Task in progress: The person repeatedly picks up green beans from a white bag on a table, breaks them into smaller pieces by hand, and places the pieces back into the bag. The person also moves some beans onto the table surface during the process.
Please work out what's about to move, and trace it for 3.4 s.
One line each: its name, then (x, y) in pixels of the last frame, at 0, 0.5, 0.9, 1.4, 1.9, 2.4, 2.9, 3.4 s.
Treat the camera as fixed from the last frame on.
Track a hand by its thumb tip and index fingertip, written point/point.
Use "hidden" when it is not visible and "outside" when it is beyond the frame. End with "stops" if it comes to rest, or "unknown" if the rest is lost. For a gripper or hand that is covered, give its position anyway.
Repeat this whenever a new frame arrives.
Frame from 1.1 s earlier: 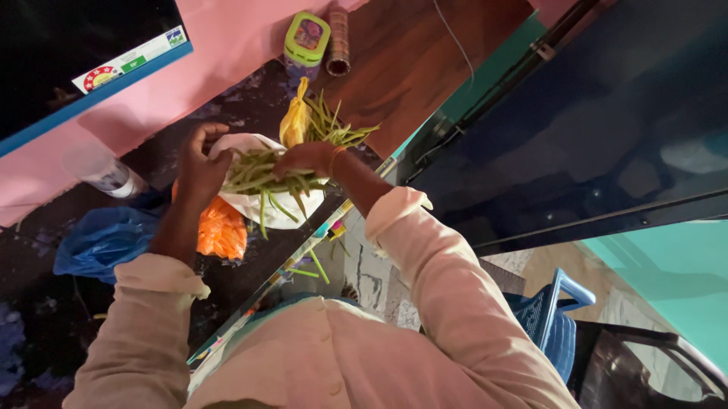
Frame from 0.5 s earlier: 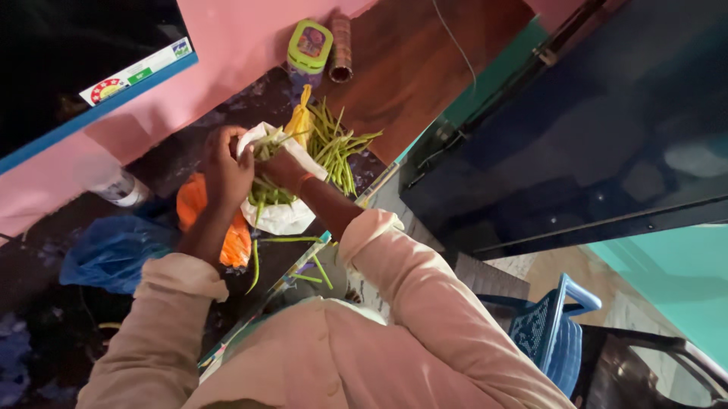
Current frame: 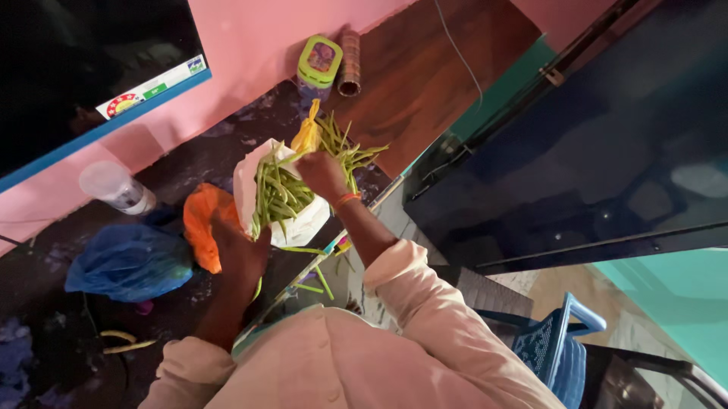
handful of green beans: (279, 193) (279, 193) (279, 193) (263, 204) (265, 200) (267, 200) (267, 200) (259, 187)
left hand: (268, 226)/(219, 211) (264, 231)/(246, 233) (228, 205)/(230, 213) (229, 209)/(231, 221) (239, 214)/(227, 221) (241, 180)/(233, 178) (215, 167)/(212, 168) (213, 172)/(211, 172)
right hand: (304, 170)/(306, 170) (313, 188)/(323, 190) (321, 182)/(327, 177) (272, 214)/(275, 190) (282, 216)/(280, 199) (293, 189)/(283, 177) (278, 176)/(264, 156) (263, 211)/(273, 195)

